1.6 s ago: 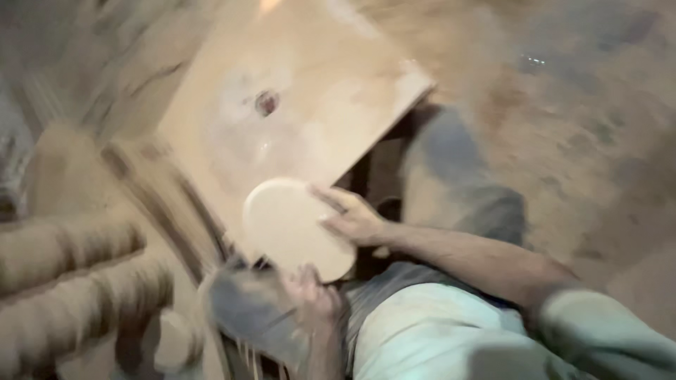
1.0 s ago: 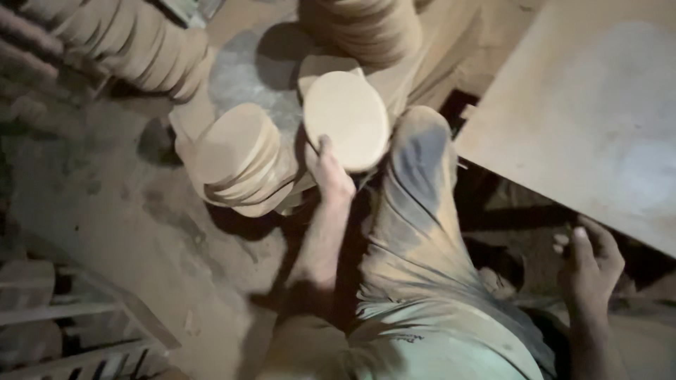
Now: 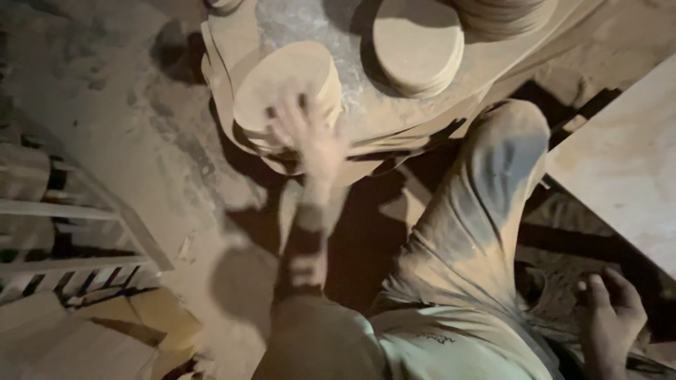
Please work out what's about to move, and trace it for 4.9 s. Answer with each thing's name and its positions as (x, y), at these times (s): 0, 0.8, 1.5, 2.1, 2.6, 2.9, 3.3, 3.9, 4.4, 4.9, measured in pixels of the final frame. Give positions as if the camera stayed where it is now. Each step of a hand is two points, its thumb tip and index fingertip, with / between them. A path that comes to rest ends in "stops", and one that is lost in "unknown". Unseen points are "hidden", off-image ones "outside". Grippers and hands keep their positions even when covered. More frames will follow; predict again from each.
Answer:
oval wooden disc: (281, 84) (277, 47) (620, 200) (663, 273) outside outside outside outside outside outside
left hand: (350, 111)/(311, 80) (261, 91)/(241, 74) (569, 148)/(578, 153) (631, 228)/(660, 216) (639, 299)/outside (617, 260)/(639, 225) (631, 201)/(633, 184) (664, 215)/outside (639, 272)/outside (630, 277)/outside
right hand: (595, 278)/(600, 273) (571, 276)/(578, 270) (617, 300)/outside outside outside outside outside (673, 290)/outside (610, 318)/outside (609, 294)/outside

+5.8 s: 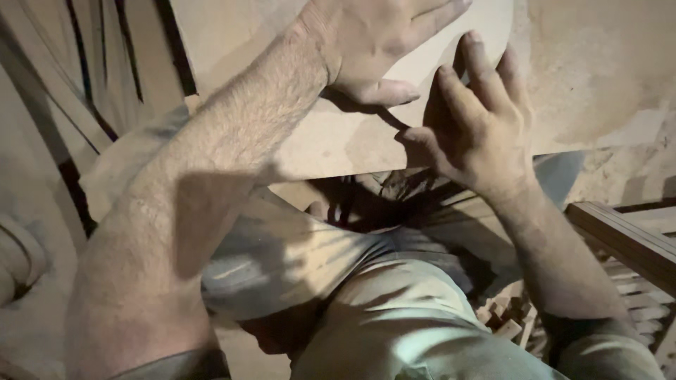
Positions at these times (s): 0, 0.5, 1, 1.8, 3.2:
oval wooden disc: (444, 47) (446, 42) outside outside outside
right hand: (410, 133)/(446, 64) (458, 102)/(449, 54) (454, 84)/(459, 4) (441, 72)/(458, 1) outside

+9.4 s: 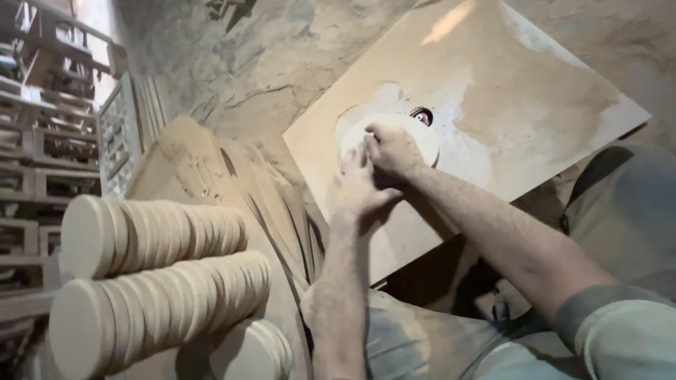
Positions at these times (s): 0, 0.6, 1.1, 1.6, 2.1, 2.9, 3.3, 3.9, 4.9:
oval wooden disc: (391, 146) (392, 149) (398, 155) (395, 156) (394, 152) (392, 149) (384, 149) (390, 166) (390, 157)
left hand: (399, 196)/(380, 157) (396, 190)/(361, 140) (416, 189)/(361, 151) (414, 192)/(363, 157) (395, 207)/(361, 149) (417, 188)/(389, 166) (413, 182)/(384, 161) (379, 213)/(372, 162) (417, 195)/(377, 168)
right hand: (369, 138)/(368, 130) (357, 146)/(352, 140) (363, 139)/(363, 137) (363, 144)/(364, 133) (365, 145)/(364, 136) (362, 136)/(362, 130) (360, 135)/(359, 126) (372, 132)/(375, 125) (352, 126)/(361, 127)

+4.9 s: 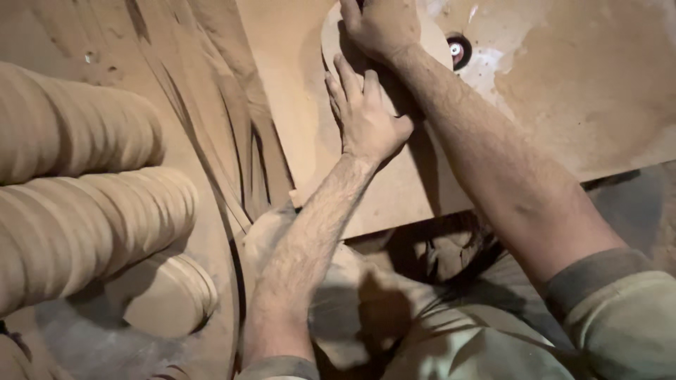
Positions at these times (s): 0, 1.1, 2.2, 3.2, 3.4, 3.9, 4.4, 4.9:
oval wooden disc: (388, 58) (384, 50) (398, 57) (393, 46) (395, 49) (395, 54) (395, 62) (398, 51)
left hand: (411, 117)/(370, 71) (376, 105)/(359, 30) (411, 106)/(355, 31) (444, 161)/(409, 98) (443, 167)/(408, 108) (357, 108)/(355, 63) (380, 122)/(370, 62) (400, 101)/(385, 71)
right hand: outside/(355, 2) (365, 29)/(367, 11) (354, 23)/(355, 6) outside (343, 12)/outside (350, 39)/(356, 24) (348, 47)/(349, 31) (349, 33)/(350, 15)

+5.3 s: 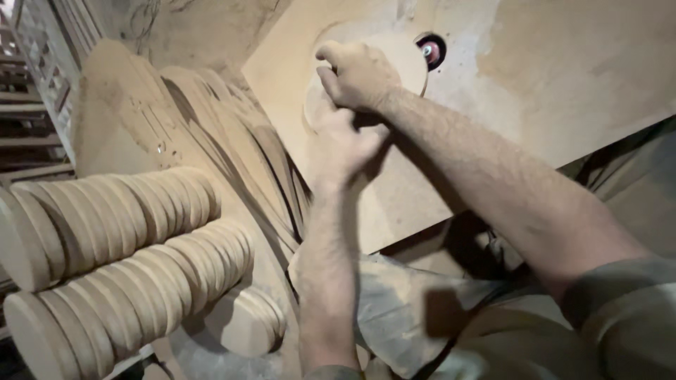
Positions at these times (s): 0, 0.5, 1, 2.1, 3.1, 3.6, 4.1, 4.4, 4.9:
oval wooden disc: (368, 82) (381, 76) (378, 78) (397, 292) outside (256, 354) outside stops
left hand: (380, 127)/(359, 100) (377, 111)/(334, 78) (426, 153)/(392, 113) (357, 309)/(358, 288) outside (258, 369)/(249, 368) outside outside outside
right hand: (320, 70)/(320, 54) (321, 63)/(321, 49) (312, 39)/(310, 24) (444, 246)/(419, 219) (415, 325)/(393, 307) (448, 281)/(438, 266) (442, 278)/(435, 265) (435, 286)/(429, 274) (431, 282)/(426, 271)

